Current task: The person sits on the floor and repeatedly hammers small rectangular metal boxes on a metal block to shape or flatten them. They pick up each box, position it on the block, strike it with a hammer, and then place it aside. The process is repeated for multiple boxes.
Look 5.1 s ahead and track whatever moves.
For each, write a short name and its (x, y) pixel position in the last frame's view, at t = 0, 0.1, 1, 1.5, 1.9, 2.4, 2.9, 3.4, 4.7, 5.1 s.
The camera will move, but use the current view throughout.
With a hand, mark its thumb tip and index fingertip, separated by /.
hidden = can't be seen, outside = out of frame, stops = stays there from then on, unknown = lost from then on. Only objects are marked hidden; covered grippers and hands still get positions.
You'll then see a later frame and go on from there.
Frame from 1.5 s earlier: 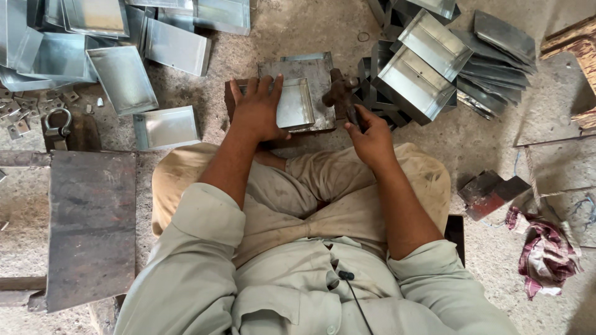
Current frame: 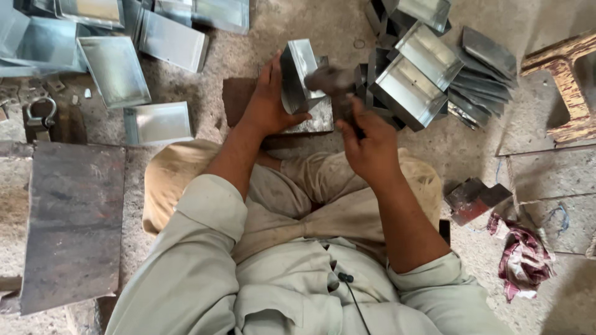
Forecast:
ball-peen hammer: (343, 95) (350, 95) (347, 95) (342, 121) (345, 121) (359, 105) (368, 76) (353, 94) (583, 73) (370, 72)
small rectangular sheet-metal box: (302, 76) (301, 77) (264, 115) (274, 91) (282, 104) (277, 88) (284, 90) (282, 91) (299, 86) (288, 84)
left hand: (309, 120)/(278, 52) (308, 120)/(277, 52) (276, 98)/(254, 85) (293, 121)/(272, 65) (277, 130)/(292, 83) (271, 86)/(282, 69) (281, 84)/(286, 77) (275, 88)/(284, 73) (277, 76)/(271, 67) (272, 75)/(265, 55)
right hand: (340, 120)/(351, 95) (345, 120)/(359, 96) (343, 120)/(351, 107) (337, 132)/(335, 130) (339, 130)/(337, 130) (355, 124)/(367, 103) (361, 102)/(377, 73) (351, 115)/(364, 89) (515, 102)/(537, 85) (371, 100)/(390, 66)

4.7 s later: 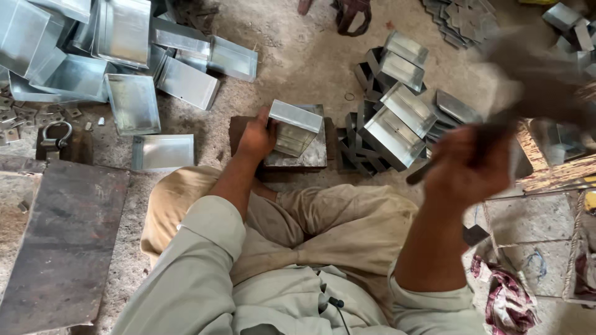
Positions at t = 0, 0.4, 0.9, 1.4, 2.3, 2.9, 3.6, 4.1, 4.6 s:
ball-peen hammer: (508, 107) (360, 113) (362, 121) (353, 122) (330, 129) (332, 141) (326, 134) (313, 153) (312, 161)
small rectangular sheet-metal box: (294, 128) (282, 127) (278, 124) (279, 122) (269, 129) (268, 126) (254, 143) outside outside
small rectangular sheet-metal box: (394, 138) (394, 138) (394, 138) (394, 138) (394, 138) (394, 138) (394, 138) (394, 138) (382, 126)
left hand: (275, 120)/(271, 113) (271, 119)/(265, 104) (271, 119)/(266, 112) (269, 118)/(264, 106) (272, 122)/(276, 119) (277, 161)/(268, 103) (269, 138)/(256, 146) outside (257, 132)/(250, 116)
right hand: (466, 129)/(480, 117) (358, 136)/(371, 109) (353, 142)/(362, 117) (343, 148)/(353, 123) (331, 145)/(339, 124) (326, 156)/(333, 138) (322, 149)/(326, 135) (310, 167)/(320, 147) (372, 144)/(389, 128)

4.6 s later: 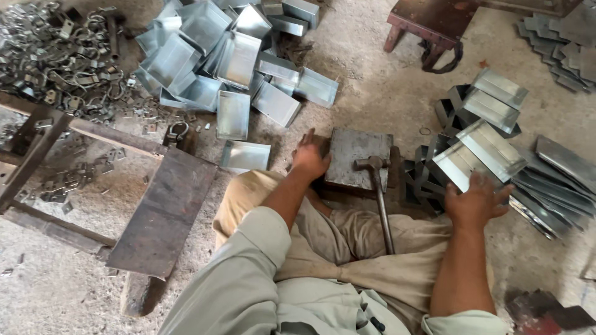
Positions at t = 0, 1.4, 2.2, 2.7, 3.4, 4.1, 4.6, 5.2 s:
ball-peen hammer: (379, 189) (517, 149) (400, 163) (405, 181) (445, 166) (420, 157) (424, 163) (411, 186)
small rectangular sheet-metal box: (463, 167) (352, 145) (351, 146) (345, 156) (369, 146) (375, 134) (374, 136) (364, 144)
left hand: (332, 152)/(329, 138) (340, 137)/(347, 134) (338, 140)/(347, 131) (347, 146)/(344, 138) (355, 179)/(357, 122) (370, 172)/(354, 114) (369, 175)/(356, 117) (356, 178)/(350, 126)
right hand: (451, 186)/(473, 173) (469, 173)/(506, 159) (398, 184)/(408, 165) (398, 194)/(401, 181) (427, 185)/(443, 168) (419, 185)/(431, 160) (420, 186)/(434, 162) (404, 198)/(414, 179)

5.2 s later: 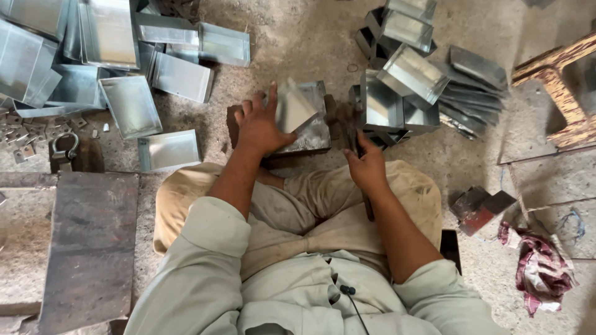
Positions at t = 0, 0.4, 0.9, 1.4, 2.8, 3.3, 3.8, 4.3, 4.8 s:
ball-peen hammer: (352, 138) (348, 141) (357, 103) (354, 120) (319, 132) (292, 142) (291, 144) (333, 129) (331, 130)
small rectangular sheet-metal box: (292, 107) (277, 113) (278, 113) (280, 112) (287, 97) (299, 94) (295, 94) (259, 93) (261, 115)
left hand: (295, 141)/(272, 84) (300, 112)/(264, 89) (281, 123)/(264, 94) (283, 121)/(267, 93) (303, 82)/(292, 58) (314, 77)/(301, 65) (312, 83)/(297, 68) (228, 82)/(224, 64) (239, 111)/(220, 98)
right hand: (348, 149)/(353, 126) (342, 151)/(341, 137) (356, 127)/(363, 101) (350, 135)/(357, 111) (322, 149)/(325, 126) (295, 153)/(298, 131) (300, 159)/(298, 137) (331, 145)/(337, 126) (329, 145)/(329, 128)

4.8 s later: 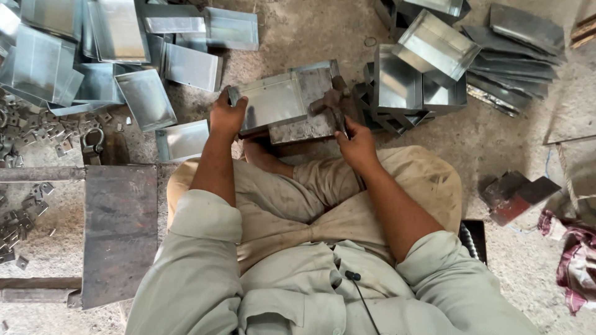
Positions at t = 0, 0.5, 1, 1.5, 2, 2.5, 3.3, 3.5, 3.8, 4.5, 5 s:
ball-peen hammer: (338, 116) (343, 115) (346, 115) (353, 106) (368, 89) (343, 100) (358, 124) (358, 119) (358, 118) (453, 132) (301, 118)
small rectangular sheet-metal box: (268, 103) (272, 100) (265, 99) (281, 96) (293, 106) (290, 107) (280, 106) (281, 100) (282, 100) (284, 86) (281, 84)
left hand: (245, 100)/(228, 87) (238, 113)/(239, 92) (240, 113)/(241, 103) (267, 97)/(274, 84) (285, 96)/(291, 92) (281, 96)/(288, 92) (293, 105)/(273, 76) (300, 127)/(271, 77) (291, 129)/(273, 71) (302, 122)/(257, 63) (299, 123)/(254, 63)
right hand: (336, 132)/(336, 115) (338, 131)/(339, 114) (341, 128)/(343, 112) (348, 121)/(357, 97) (361, 116)/(370, 90) (347, 124)/(353, 97) (356, 132)/(358, 118) (358, 131)/(359, 116) (359, 131)/(362, 115) (446, 130)/(471, 110) (335, 127)/(345, 98)

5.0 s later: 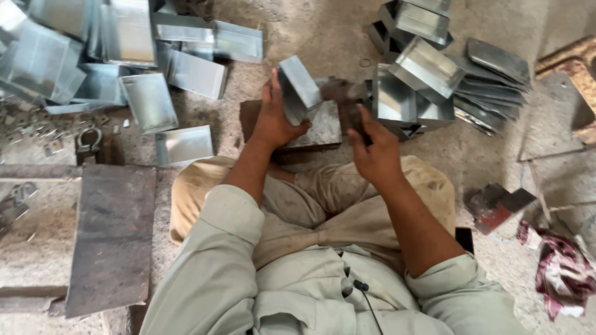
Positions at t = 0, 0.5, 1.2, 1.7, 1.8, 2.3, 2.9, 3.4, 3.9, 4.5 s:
ball-peen hammer: (352, 110) (339, 143) (336, 153) (336, 153) (336, 153) (353, 124) (367, 77) (456, 45) (295, 85) (319, 88)
small rectangular sheet-metal box: (298, 89) (216, 92) hidden hidden hidden outside outside hidden hidden hidden
small rectangular sheet-metal box: (427, 69) (427, 69) (426, 77) (304, 123) (294, 117) (287, 112) (298, 108) (313, 102) (318, 97) (308, 97)
left hand: (309, 128)/(271, 69) (233, 123)/(223, 86) (256, 116)/(245, 96) (266, 111)/(279, 118) (278, 129)/(274, 126) (260, 115)/(263, 94) (289, 108)/(289, 102) (289, 104)/(286, 92) (299, 105)/(291, 91) (298, 100)/(290, 87)
right hand: (350, 130)/(361, 104) (339, 153)/(344, 132) (415, 104)/(420, 92) (354, 116)/(363, 98) (340, 121)/(353, 102) (349, 141)/(356, 117) (358, 112)/(368, 80) (425, 95)/(457, 65) (322, 113)/(319, 83) (338, 120)/(345, 98)

